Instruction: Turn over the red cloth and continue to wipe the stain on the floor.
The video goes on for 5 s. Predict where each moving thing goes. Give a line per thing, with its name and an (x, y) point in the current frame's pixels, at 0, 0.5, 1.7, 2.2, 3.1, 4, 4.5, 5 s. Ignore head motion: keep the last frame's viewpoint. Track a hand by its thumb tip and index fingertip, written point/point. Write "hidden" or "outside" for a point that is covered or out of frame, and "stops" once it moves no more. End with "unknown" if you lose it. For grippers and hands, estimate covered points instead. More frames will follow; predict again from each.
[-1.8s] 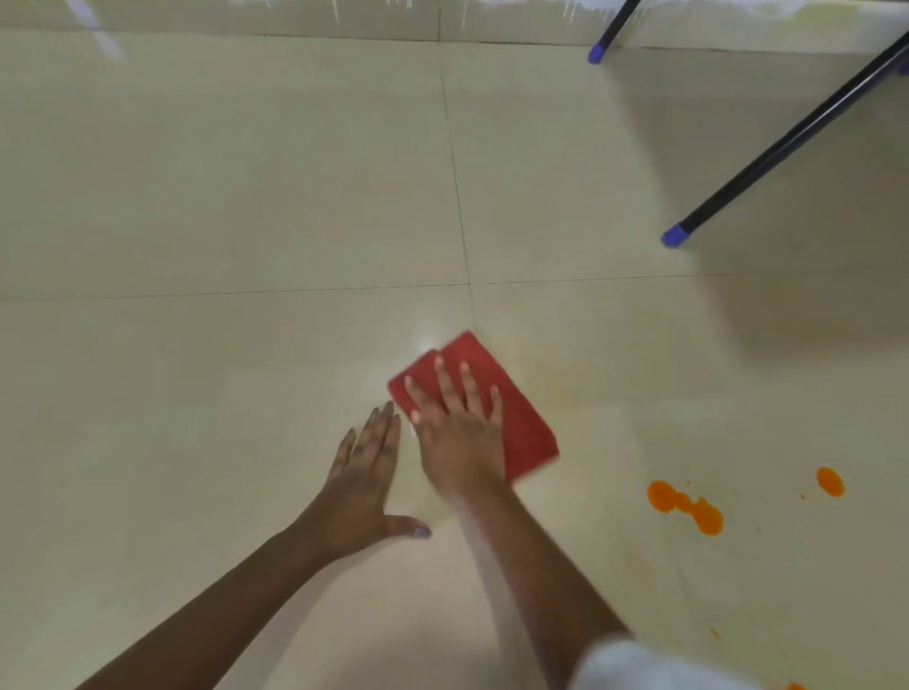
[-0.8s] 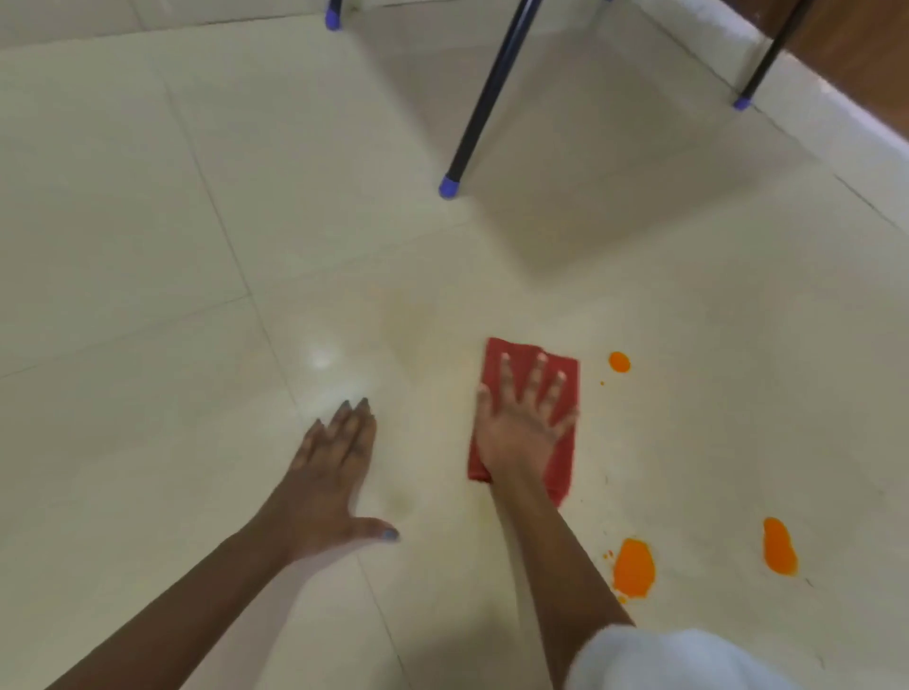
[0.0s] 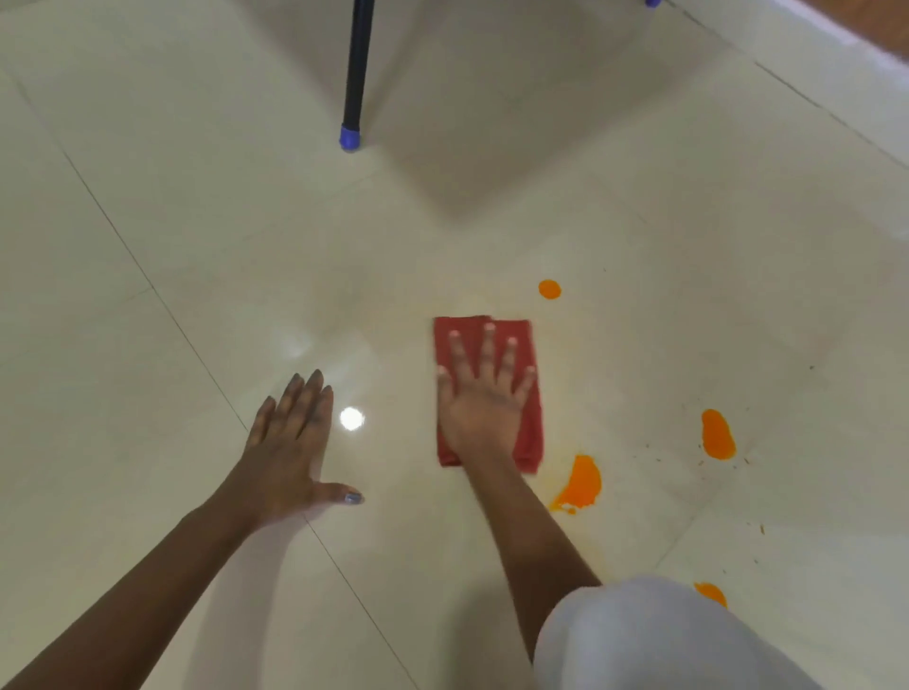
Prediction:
red cloth: (487, 393) (620, 474) (557, 414) (476, 375) (617, 501) (739, 495) (701, 441) (665, 442)
left hand: (367, 495)/(329, 384) (423, 559)/(391, 441) (420, 548)/(387, 423) (371, 537)/(316, 433) (491, 588)/(461, 477) (627, 550)/(581, 427) (620, 507)/(587, 387) (617, 499)/(576, 392)
right hand: (443, 371)/(458, 333) (575, 444)/(586, 404) (513, 400)/(512, 364) (435, 370)/(431, 333) (576, 480)/(578, 438) (698, 460)/(708, 424) (669, 411)/(678, 374) (637, 415)/(630, 380)

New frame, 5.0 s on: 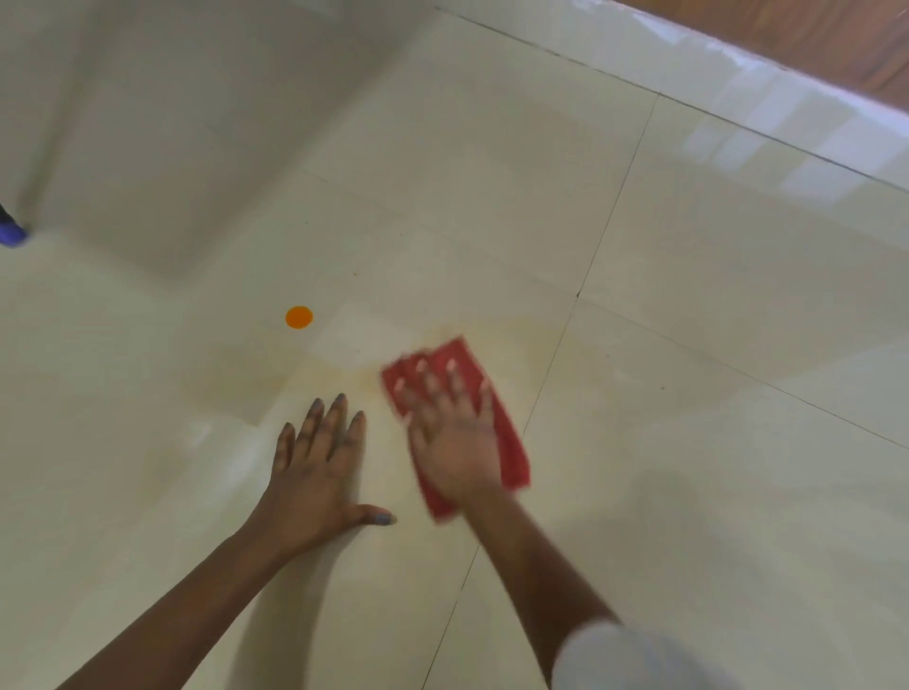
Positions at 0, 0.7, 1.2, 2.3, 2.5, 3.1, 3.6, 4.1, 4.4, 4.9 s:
red cloth: (454, 427) (518, 379) (547, 486) (603, 385) (632, 443) (686, 337) (661, 342) (613, 310) (619, 340) (494, 421)
left hand: (401, 515)/(357, 412) (376, 488)/(344, 383) (446, 509)/(414, 421) (503, 508)/(483, 383) (486, 486)/(488, 376) (575, 479)/(538, 366) (558, 471)/(539, 362) (540, 453)/(510, 348) (528, 447)/(509, 347) (364, 523)/(387, 404)
right hand: (415, 413)/(405, 378) (481, 362)/(476, 332) (500, 458)/(509, 418) (566, 362)/(565, 326) (593, 421)/(587, 379) (658, 312)/(676, 287) (631, 318)/(640, 288) (581, 288)/(589, 260) (588, 318)/(582, 289) (449, 400)/(440, 362)

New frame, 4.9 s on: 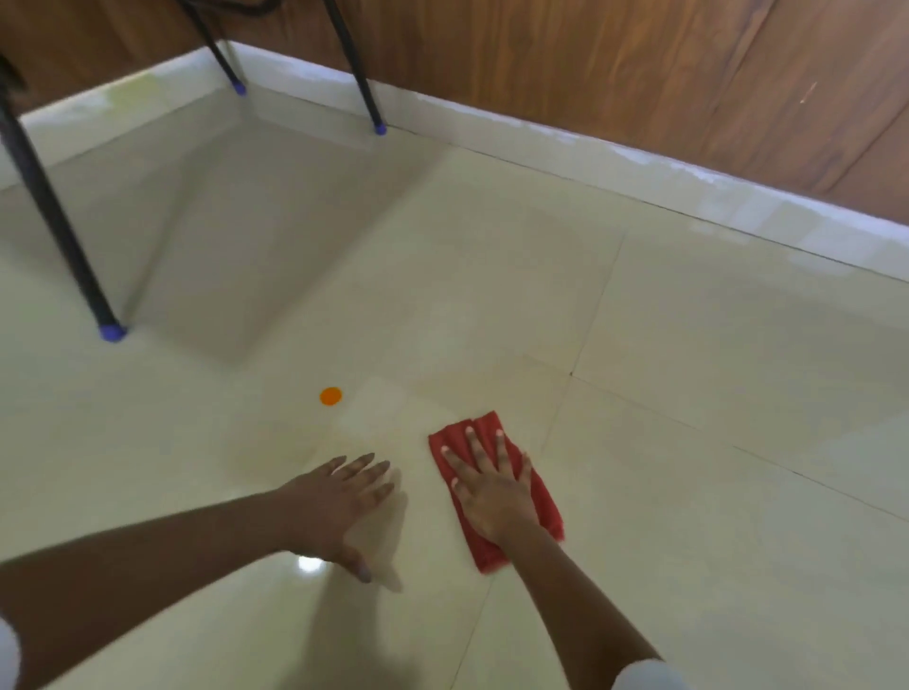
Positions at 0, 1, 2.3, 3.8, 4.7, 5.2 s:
red cloth: (494, 491) (384, 505) (368, 453) (382, 377) (334, 336) (289, 306)
left hand: (375, 578)/(399, 475) (276, 576)/(256, 479) (248, 511)/(212, 437) (331, 416)/(291, 358) (325, 411)/(288, 356) (214, 408)/(160, 367)
right hand: (454, 472)/(446, 437) (342, 486)/(348, 452) (339, 452)/(327, 419) (352, 378)/(346, 353) (306, 339)/(293, 318) (257, 308)/(254, 288)

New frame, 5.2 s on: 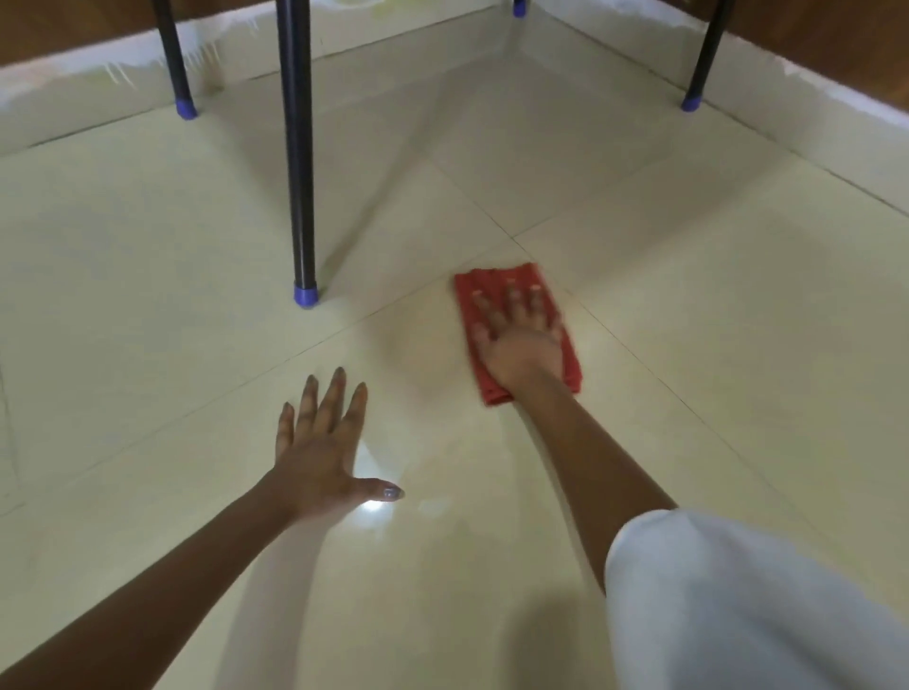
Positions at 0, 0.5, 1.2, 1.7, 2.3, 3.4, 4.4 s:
red cloth: (516, 333) (438, 403) (290, 518) (307, 673) (428, 657) outside outside
left hand: (404, 494)/(349, 374) (405, 491)/(349, 376) (193, 634)/(172, 483) outside/(173, 536) outside/(69, 685) outside outside
right hand: (478, 323)/(480, 290) (399, 396)/(391, 354) (232, 526)/(231, 472) outside/(240, 637) (372, 662)/(386, 582) outside outside

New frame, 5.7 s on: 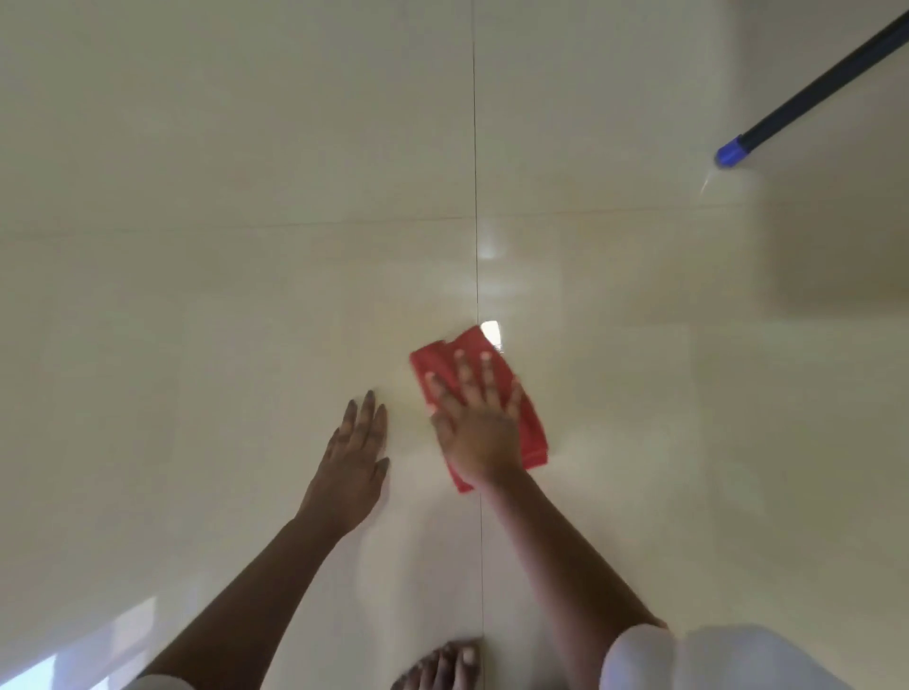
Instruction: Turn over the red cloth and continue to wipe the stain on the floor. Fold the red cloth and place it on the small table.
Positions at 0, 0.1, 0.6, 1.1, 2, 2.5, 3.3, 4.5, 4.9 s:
red cloth: (479, 408) (458, 456) (700, 490) hidden hidden hidden hidden hidden hidden
left hand: (385, 454)/(377, 406) (392, 465)/(381, 413) (503, 502)/(513, 490) unknown
right hand: (432, 403)/(430, 365) (420, 470)/(406, 433) (679, 470)/(635, 397) unknown

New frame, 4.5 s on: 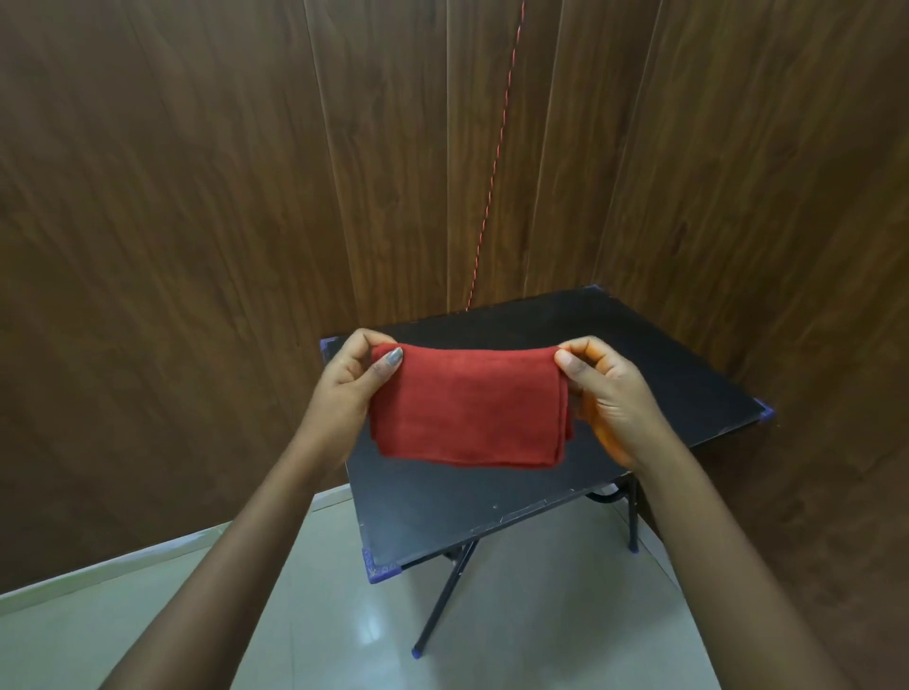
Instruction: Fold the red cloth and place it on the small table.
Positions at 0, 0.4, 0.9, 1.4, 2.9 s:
red cloth: (470, 404) (464, 435) (485, 448) (444, 486) (403, 514)
left hand: (403, 352)/(400, 359) (413, 428)/(419, 414) (475, 427)/(486, 416) (424, 450)/(436, 442) (390, 537)/(390, 513)
right hand: (554, 356)/(548, 361) (522, 421)/(516, 409) (523, 356)/(513, 370) (477, 450)/(474, 434) (427, 517)/(418, 502)

